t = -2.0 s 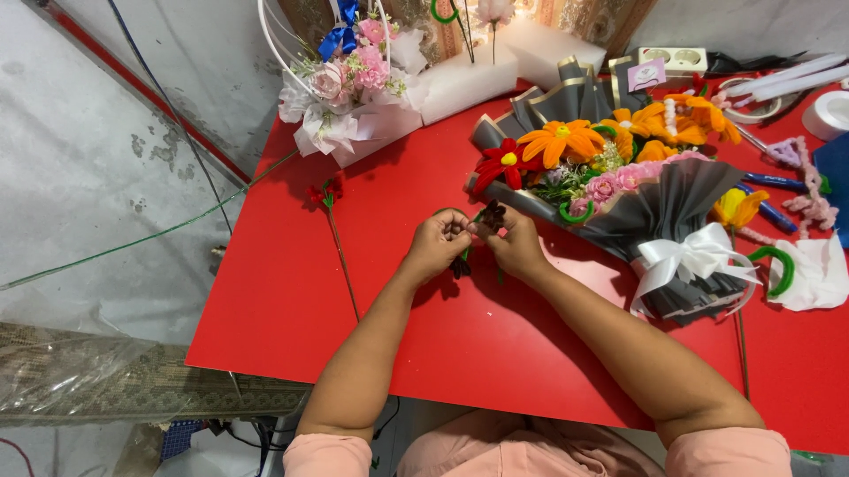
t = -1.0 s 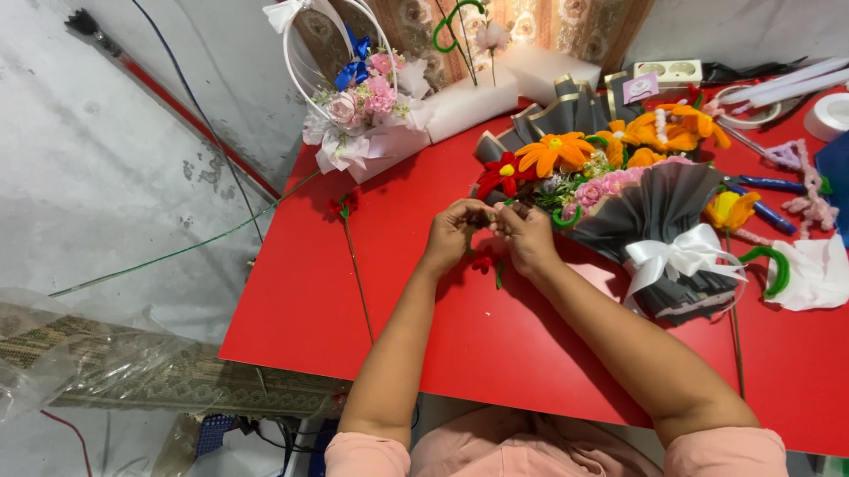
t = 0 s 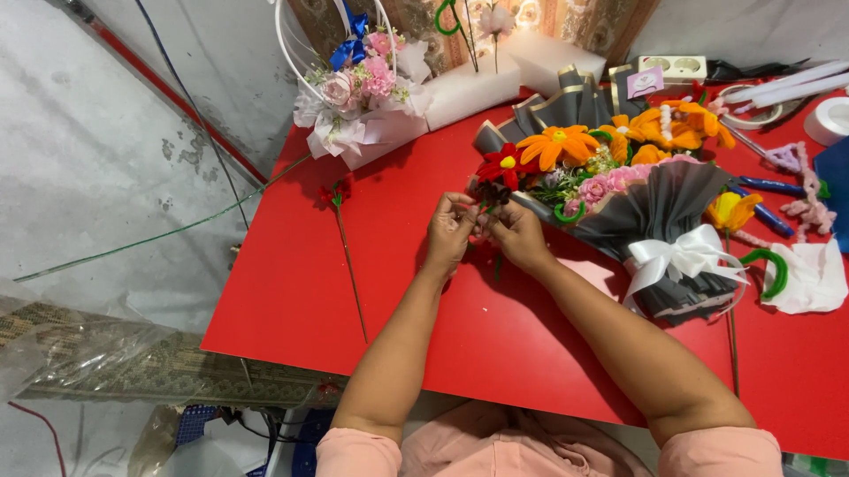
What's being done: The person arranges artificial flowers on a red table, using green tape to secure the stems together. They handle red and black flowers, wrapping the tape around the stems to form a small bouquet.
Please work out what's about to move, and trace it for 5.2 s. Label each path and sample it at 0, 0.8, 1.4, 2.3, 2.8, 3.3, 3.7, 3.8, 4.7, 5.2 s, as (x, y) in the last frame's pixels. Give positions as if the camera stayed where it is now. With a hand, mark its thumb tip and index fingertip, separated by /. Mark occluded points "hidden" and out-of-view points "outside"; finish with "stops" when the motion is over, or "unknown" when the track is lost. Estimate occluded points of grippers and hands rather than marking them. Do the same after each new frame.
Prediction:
dark maroon-black flower sprig: (490, 196) (496, 188) (491, 192) (499, 205) (494, 202) (488, 195) (502, 192) (501, 189) (486, 194) (492, 166)
red flower on long wire stem: (344, 237) (344, 237) (344, 237) (344, 237) (344, 237) (344, 237) (344, 237) (344, 237) (409, 226) (481, 219)
left hand: (478, 206)/(474, 202) (481, 208)/(477, 204) (481, 215)/(481, 215) (483, 213)/(481, 207) (484, 215)/(480, 209) (480, 212)/(476, 209) (454, 203)/(447, 185) (416, 192)/(410, 177) (414, 214)/(405, 200) (490, 207)/(479, 192)
right hand: (476, 217)/(480, 226) (489, 204)/(494, 212) (483, 202)/(491, 212) (485, 212)/(490, 220) (484, 208)/(486, 217) (476, 210)/(480, 204) (491, 203)/(495, 206) (489, 205)/(496, 207) (481, 215)/(483, 212) (487, 196)/(492, 188)

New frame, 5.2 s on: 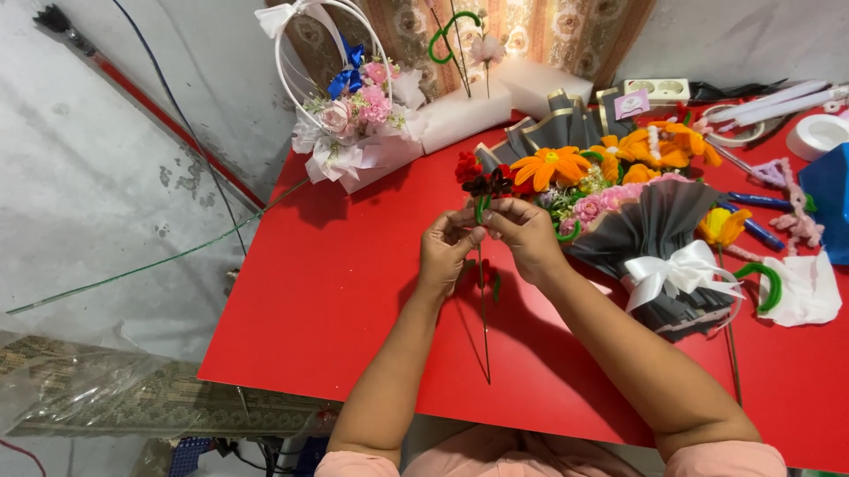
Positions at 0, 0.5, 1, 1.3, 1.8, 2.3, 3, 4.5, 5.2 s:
dark maroon-black flower sprig: (488, 187) (474, 197) (470, 201) (482, 208) (468, 202) (477, 203) (459, 198) (453, 194) (439, 203)
red flower on long wire stem: (479, 238) (471, 243) (463, 245) (465, 246) (463, 246) (467, 247) (450, 244) (449, 244) (463, 244)
small red flower with short green stem: (490, 274) (490, 274) (490, 274) (490, 274) (490, 274) (490, 274) (490, 274) (468, 236) (434, 188)
left hand: (487, 227)/(476, 213) (475, 230)/(470, 228) (464, 226)/(464, 229) (472, 231)/(470, 227) (464, 226)/(464, 227) (471, 230)/(471, 225) (456, 227)/(454, 223) (450, 226)/(447, 221) (457, 228)/(440, 218)
right hand: (484, 217)/(488, 208) (472, 225)/(478, 217) (465, 226)/(474, 225) (469, 227)/(479, 224) (470, 231)/(477, 225) (470, 230)/(478, 224) (471, 229)/(470, 219) (480, 240)/(477, 230) (462, 250)/(462, 231)

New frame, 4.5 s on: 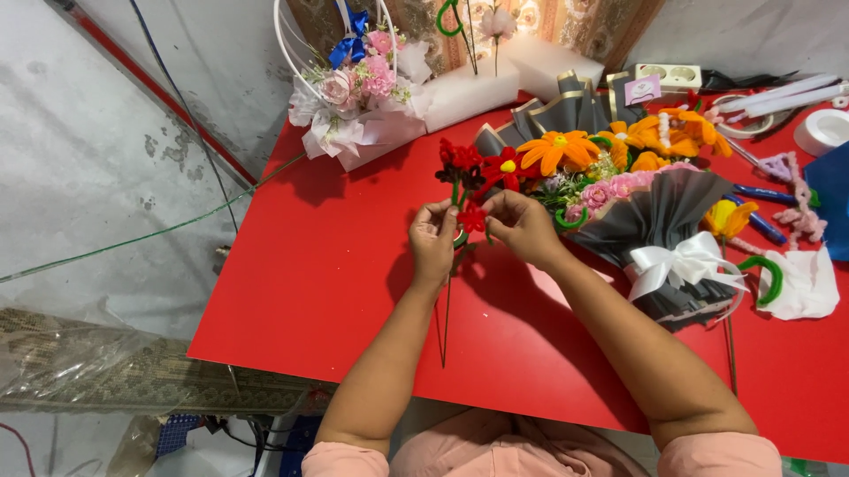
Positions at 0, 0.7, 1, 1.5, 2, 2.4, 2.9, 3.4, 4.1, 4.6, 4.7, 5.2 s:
dark maroon-black flower sprig: (459, 176) (444, 185) (447, 185) (452, 189) (451, 193) (447, 197) (445, 204) (446, 207) (442, 209) (443, 209) (443, 209) (453, 191)
red flower on long wire stem: (454, 228) (468, 228) (466, 227) (472, 227) (477, 231) (478, 230) (478, 230) (478, 228) (476, 228) (476, 227) (476, 227) (481, 222)
small red flower with short green stem: (474, 220) (440, 169) (440, 169) (446, 172) (447, 173) (442, 178) (439, 180) (437, 184) (431, 182) (429, 183) (429, 183) (437, 167)
left hand: (454, 209)/(451, 204) (461, 212)/(444, 200) (460, 214)/(453, 207) (467, 209)/(461, 209) (466, 211)/(459, 211) (468, 209)/(461, 208) (462, 206)/(451, 205) (466, 209)/(452, 208) (454, 207)/(441, 202) (449, 207)/(438, 205) (451, 208)/(440, 205) (471, 213)/(473, 203)
right hand: (485, 224)/(482, 214) (467, 234)/(467, 214) (467, 230)/(463, 216) (472, 228)/(471, 219) (474, 220)/(470, 218) (475, 223)/(471, 221) (471, 226)/(469, 223) (476, 227)/(477, 230) (474, 231)/(477, 235) (474, 231)/(477, 235) (476, 229)/(480, 237) (478, 218)/(480, 224)

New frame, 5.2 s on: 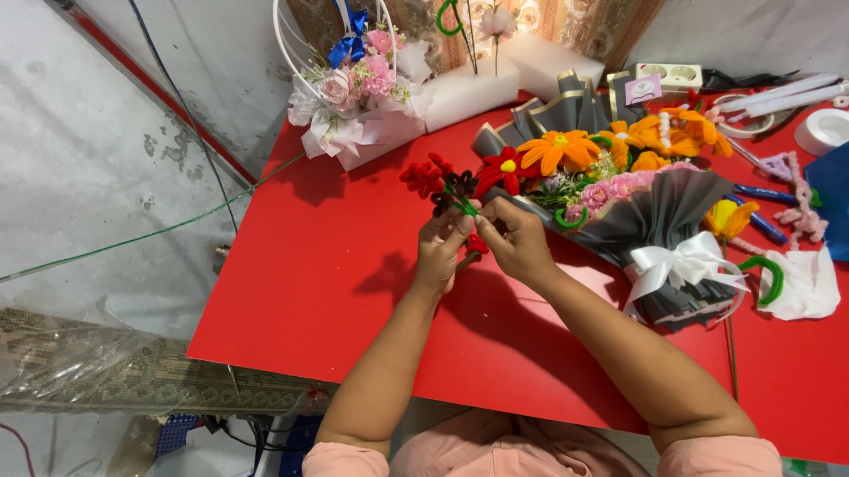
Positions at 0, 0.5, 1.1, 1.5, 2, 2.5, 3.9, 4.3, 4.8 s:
dark maroon-black flower sprig: (452, 191) (448, 193) (396, 179) (410, 185) (421, 189) (414, 189) (462, 182) (472, 185) (480, 189)
red flower on long wire stem: (480, 223) (476, 225) (424, 212) (438, 221) (448, 223) (446, 225) (458, 225) (466, 227) (471, 229)
small red flower with short green stem: (436, 167) (431, 171) (390, 155) (407, 162) (417, 168) (409, 169) (460, 158) (475, 160) (487, 162)
green floral tape roll: (451, 233) (451, 233) (451, 233) (451, 233) (451, 233) (451, 233) (461, 242) (462, 249) (462, 249)
left hand: (470, 213)/(473, 203) (474, 217)/(473, 210) (421, 196)/(415, 205) (431, 203)/(426, 209) (442, 206)/(439, 211) (436, 205)/(435, 207) (460, 213)/(454, 208) (468, 217)/(464, 212) (472, 218)/(470, 214)
right hand: (478, 219)/(480, 225) (476, 224)/(474, 230) (490, 216)/(481, 207) (487, 261)/(464, 244) (548, 274)/(530, 263) (494, 249)/(476, 245) (473, 221)/(471, 217) (473, 214)/(474, 216) (469, 209)/(472, 209)

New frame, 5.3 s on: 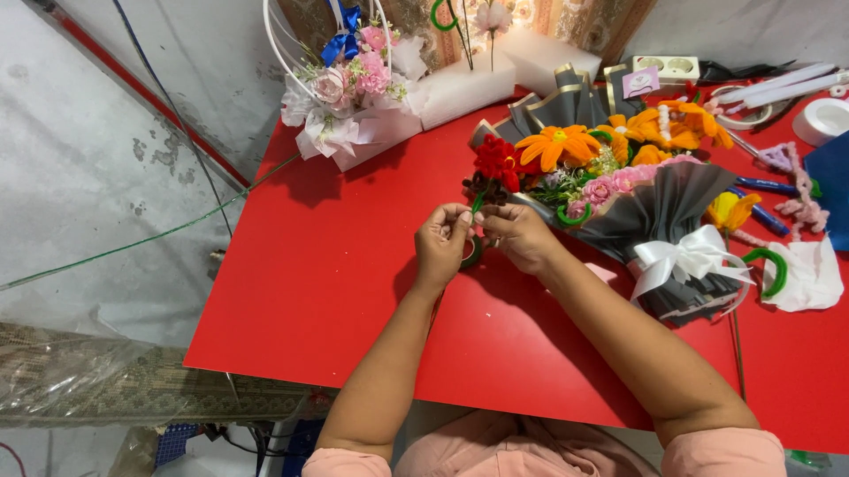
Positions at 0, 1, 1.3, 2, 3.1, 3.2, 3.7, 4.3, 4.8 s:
left hand: (466, 215)/(467, 212) (477, 220)/(484, 217) (474, 219)/(475, 216) (463, 221)/(463, 219) (468, 221)/(475, 230) (467, 225)/(470, 228) (466, 220)/(474, 232) stops

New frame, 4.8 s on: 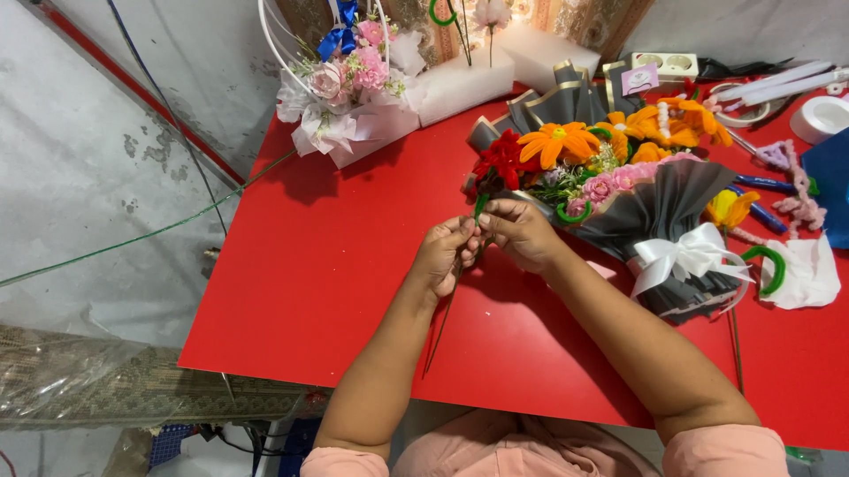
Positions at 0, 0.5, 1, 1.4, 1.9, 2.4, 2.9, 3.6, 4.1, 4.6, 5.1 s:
dark maroon-black flower sprig: (486, 184) (474, 189) (463, 200) (460, 206) (462, 196) (446, 202) (449, 203) (459, 199) (452, 199) (457, 197) (449, 198)
red flower on long wire stem: (474, 228) (469, 230) (460, 238) (462, 245) (466, 241) (462, 242) (462, 243) (471, 239) (464, 243) (463, 244) (470, 239)
small red flower with short green stem: (497, 158) (476, 160) (464, 172) (465, 177) (460, 170) (453, 173) (454, 175) (454, 171) (444, 173) stops
left hand: (473, 219)/(476, 230) (474, 209)/(472, 209) (466, 216)/(465, 216) (470, 228)/(466, 223) (470, 216)/(466, 211) (461, 210)/(437, 197) (456, 214)/(440, 203) (472, 214)/(432, 204) (458, 215)/(435, 202) (459, 214)/(444, 203) (460, 210)/(441, 201)
right hand: (477, 217)/(480, 219) (465, 222)/(471, 225) (461, 233)/(464, 231) (465, 239)/(467, 240) (467, 233)/(469, 232) (467, 233)/(467, 233) (464, 238)/(467, 241) (462, 237)/(465, 236) stops

